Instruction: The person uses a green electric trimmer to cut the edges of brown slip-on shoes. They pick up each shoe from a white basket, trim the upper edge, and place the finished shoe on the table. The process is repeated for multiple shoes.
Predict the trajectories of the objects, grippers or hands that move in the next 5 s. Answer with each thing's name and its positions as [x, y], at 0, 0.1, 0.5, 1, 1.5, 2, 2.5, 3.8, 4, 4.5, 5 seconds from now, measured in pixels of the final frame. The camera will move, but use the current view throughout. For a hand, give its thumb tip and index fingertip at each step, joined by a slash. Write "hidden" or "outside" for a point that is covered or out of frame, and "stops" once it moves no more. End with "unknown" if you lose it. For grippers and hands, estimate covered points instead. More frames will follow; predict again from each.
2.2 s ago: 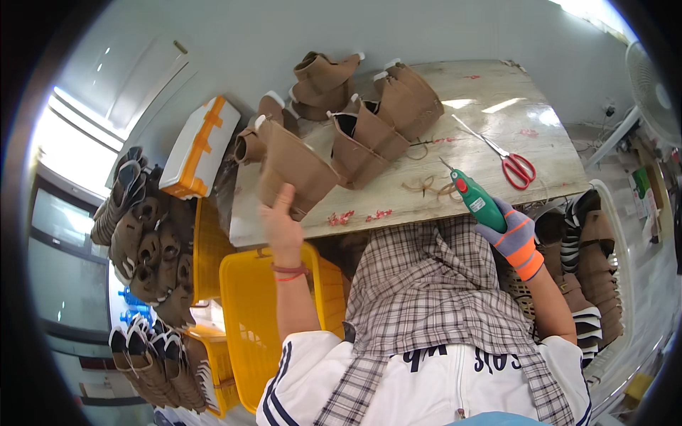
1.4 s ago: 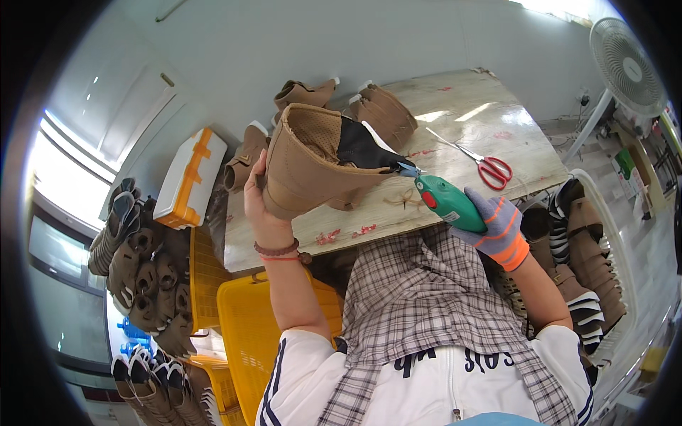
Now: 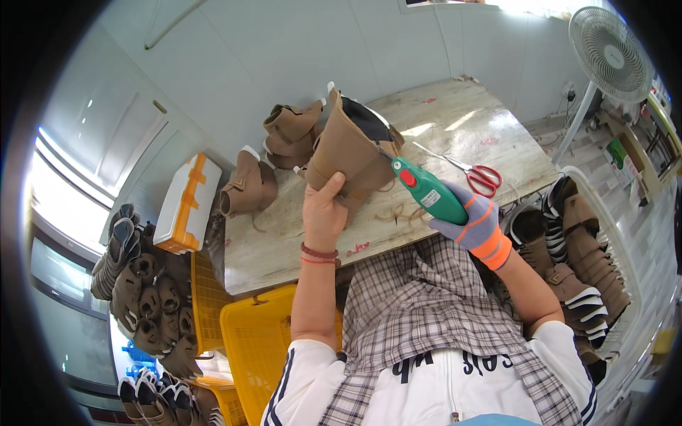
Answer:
green electric trimmer: [427, 192] [428, 187] [432, 179] [443, 165] [467, 191] [459, 202] [430, 220] [431, 231] [423, 229] [417, 207] [423, 198]
brown shoe upper: [350, 149] [354, 150] [353, 140] [368, 154] [227, 157] [281, 170] stops
brown shoe upper: [350, 204] [350, 204] [350, 204] [350, 204] [350, 204] [319, 198] [295, 207] [337, 201] [334, 194] [334, 177] [340, 170]
left hand: [337, 175]/[333, 149] [349, 181]/[343, 153] [375, 190]/[374, 185] [379, 218]/[375, 205] [236, 179]/[229, 166] [332, 213]/[330, 210] [318, 238]/[310, 224] [296, 196]/[309, 182] [301, 201]/[310, 181] [342, 218]/[336, 200] [368, 222]/[367, 213]
right hand: [432, 224]/[444, 182] [431, 221]/[442, 180] [433, 213]/[446, 178] [444, 198]/[453, 175] [471, 218]/[477, 202] [462, 227]/[470, 210] [436, 250]/[442, 217] [442, 255]/[449, 216] [434, 256]/[439, 214] [423, 242]/[429, 200] [425, 232]/[435, 197]

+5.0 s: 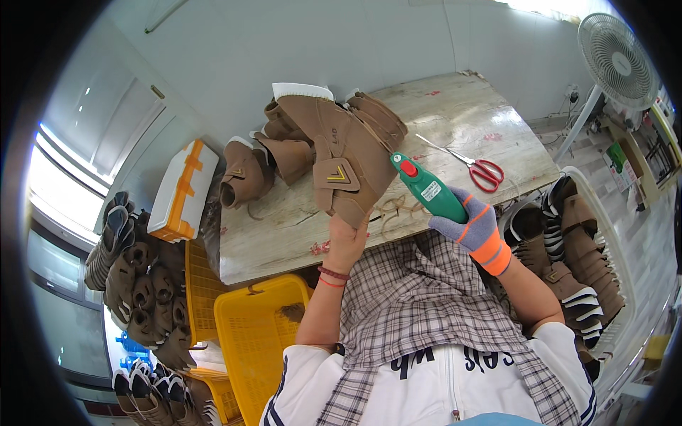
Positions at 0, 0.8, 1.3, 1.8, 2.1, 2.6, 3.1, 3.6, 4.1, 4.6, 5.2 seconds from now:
green electric trimmer: [428, 190] [428, 184] [453, 178] [449, 196] [448, 203] [423, 215] [415, 214] [416, 209] [458, 204] [458, 202] [444, 208]
brown shoe upper: [346, 158] [359, 166] [283, 83] [294, 107] stops
brown shoe upper: [334, 163] [334, 163] [334, 163] [354, 163] [308, 183] [313, 189] [328, 189] [331, 206] [254, 134] [248, 149] [248, 149]
brown shoe upper: hidden hidden [365, 150] [365, 150] [365, 150] [365, 150] [365, 150] [365, 150] [365, 150] [369, 149] [338, 183]
left hand: [371, 213]/[370, 203] [374, 231]/[382, 217] [296, 124]/[279, 114] [359, 180]/[355, 175] [275, 180]/[284, 170] [270, 186]/[279, 177] [289, 186]/[300, 175] [296, 227]/[299, 202] [254, 151]/[240, 146] [377, 172]/[376, 172] [333, 207]/[324, 192]
right hand: [431, 225]/[441, 190] [432, 217]/[440, 192] [455, 206]/[463, 190] [452, 221]/[464, 202] [451, 230]/[463, 198] [432, 240]/[442, 202] [424, 241]/[432, 200] [423, 244]/[431, 196] [459, 234]/[470, 199] [458, 229]/[472, 200] [445, 237]/[457, 208]

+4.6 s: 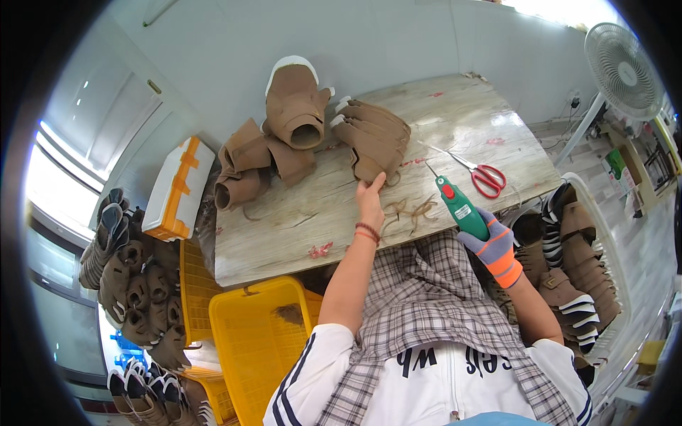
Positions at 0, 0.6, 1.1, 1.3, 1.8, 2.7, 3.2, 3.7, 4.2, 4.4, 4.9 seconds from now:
green electric trimmer: [460, 209] [446, 215] [429, 222] [435, 214] [448, 192] [455, 219] [448, 218] [480, 189] [511, 199] [499, 199] [468, 205]
brown shoe upper: [373, 154] [344, 194] [349, 186] [361, 175] [377, 159] [349, 169] [360, 174] [398, 129] [454, 130] stops
brown shoe upper: hidden [373, 152] [373, 152] [373, 152] [373, 152] [373, 152] [373, 152] [373, 152] [373, 152] [373, 152] [356, 160]
left hand: [377, 175]/[376, 174] [333, 212]/[323, 196] [336, 213]/[325, 191] [359, 212]/[349, 192] [387, 226]/[388, 216] [290, 163]/[306, 153] [309, 164]/[324, 154] [370, 136]/[377, 117] [426, 152]/[418, 145] [386, 178]/[376, 182] [358, 178]/[352, 169]
right hand: [460, 237]/[475, 207] [446, 245]/[459, 215] [431, 258]/[441, 217] [436, 250]/[448, 210] [450, 228]/[460, 198] [459, 247]/[475, 211] [453, 245]/[469, 208] [471, 222]/[489, 191] [501, 225]/[519, 203] [491, 225]/[506, 204] [464, 233]/[479, 206]

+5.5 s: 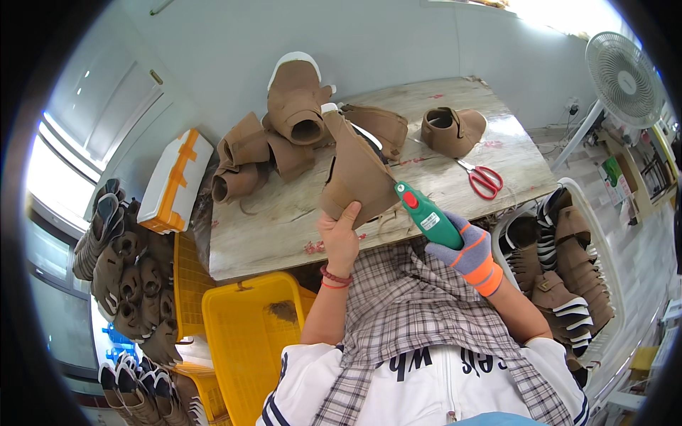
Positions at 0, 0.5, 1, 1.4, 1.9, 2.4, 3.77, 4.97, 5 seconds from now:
green electric trimmer: [427, 216] [443, 196] [469, 206] [455, 223] [450, 225] [439, 215] [474, 207] [446, 200] [447, 200]
brown shoe upper: [356, 176] [381, 164] [346, 173] [343, 175] [356, 176] [371, 165] [411, 99] stops
brown shoe upper: [382, 130] [382, 130] [382, 130] [382, 130] [382, 130] hidden [372, 142] [375, 150] [375, 150]
left hand: [355, 205]/[349, 189] [393, 226]/[394, 216] [299, 164]/[317, 154] [292, 165]/[309, 155] [309, 166]/[323, 159] [319, 163]/[333, 147] [366, 158]/[356, 149] [389, 214]/[387, 204] [390, 215]/[388, 204]
right hand: [428, 248]/[440, 212] [443, 230]/[454, 203] [465, 236]/[480, 203] [459, 250]/[474, 215] [454, 252]/[469, 217] [440, 249]/[456, 207] [469, 235]/[485, 213] [444, 235]/[459, 205] [444, 234]/[459, 205]

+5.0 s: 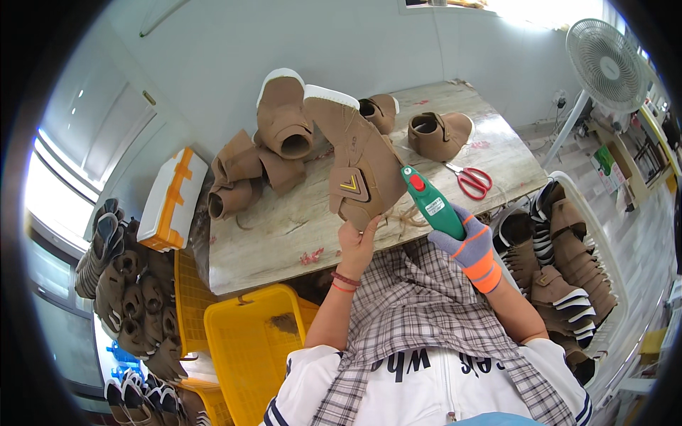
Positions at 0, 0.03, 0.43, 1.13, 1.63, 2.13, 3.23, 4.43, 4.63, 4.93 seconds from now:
green electric trimmer: [432, 202] [432, 202] [449, 185] [445, 222] [436, 219] [434, 201] [460, 208] [433, 220] [431, 213] [427, 201]
brown shoe upper: [360, 160] [361, 160] [383, 167] [339, 176] [352, 178] [351, 157] [374, 111] stops
brown shoe upper: [389, 145] [389, 145] [389, 145] [389, 145] [389, 145] [389, 145] [358, 154] [358, 182] [357, 171] [360, 162]
left hand: [378, 221]/[375, 211] [378, 221]/[376, 211] [385, 230]/[384, 217] [290, 172]/[294, 167] [304, 175]/[310, 168] [327, 180]/[329, 153] [341, 156]/[344, 150] [317, 176]/[330, 166] [324, 177]/[335, 161] [341, 186]/[344, 163]
right hand: [431, 237]/[445, 207] [431, 236]/[445, 207] [446, 219]/[458, 194] [448, 248]/[462, 213] [439, 247]/[454, 210] [432, 237]/[444, 197] [459, 234]/[474, 207] [435, 248]/[448, 213] [432, 243]/[445, 207] [427, 235]/[438, 197]

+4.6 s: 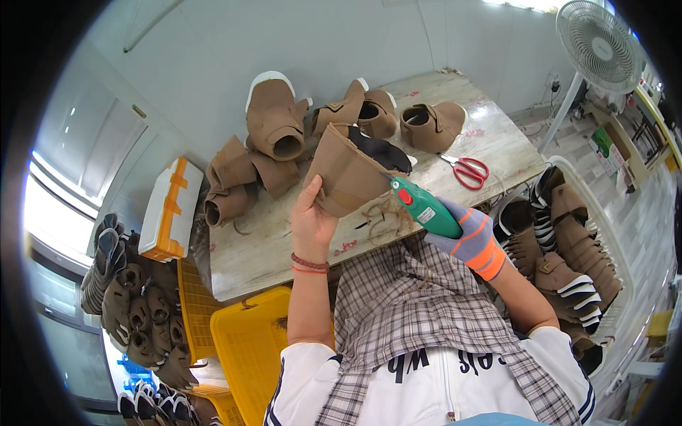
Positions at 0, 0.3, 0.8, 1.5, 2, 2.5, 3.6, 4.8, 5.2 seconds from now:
green electric trimmer: [425, 208] [420, 197] [422, 182] [449, 181] [420, 164] [436, 181] [436, 181] [424, 166] [438, 164]
brown shoe upper: [347, 170] [350, 161] [352, 147] [333, 115] [329, 95] stops
bunch of brown trimming scraps: [385, 216] [385, 216] [385, 216] [385, 216] [404, 207] [429, 268] [418, 269] stops
stack of brown shoe uppers: [566, 281] [566, 281] [566, 281] [566, 281] [566, 281] [571, 286] [569, 276] [355, 180] [355, 180]
brown shoe upper: hidden hidden hidden hidden hidden hidden hidden [326, 217] [258, 236]
left hand: [314, 179]/[325, 161] [332, 187]/[333, 163] [364, 205]/[362, 194] [332, 173]/[326, 155] [377, 163]/[371, 145] [399, 272]/[403, 270] [404, 259]/[410, 253] [319, 240]/[317, 227] [246, 276]/[247, 261]
right hand: [429, 238]/[439, 200] [422, 231]/[432, 191] [423, 217]/[434, 184] [443, 201]/[460, 187] [422, 185]/[431, 172] [553, 286]/[550, 292] [556, 280]/[554, 275] [427, 184]/[437, 168] [440, 185]/[448, 173]

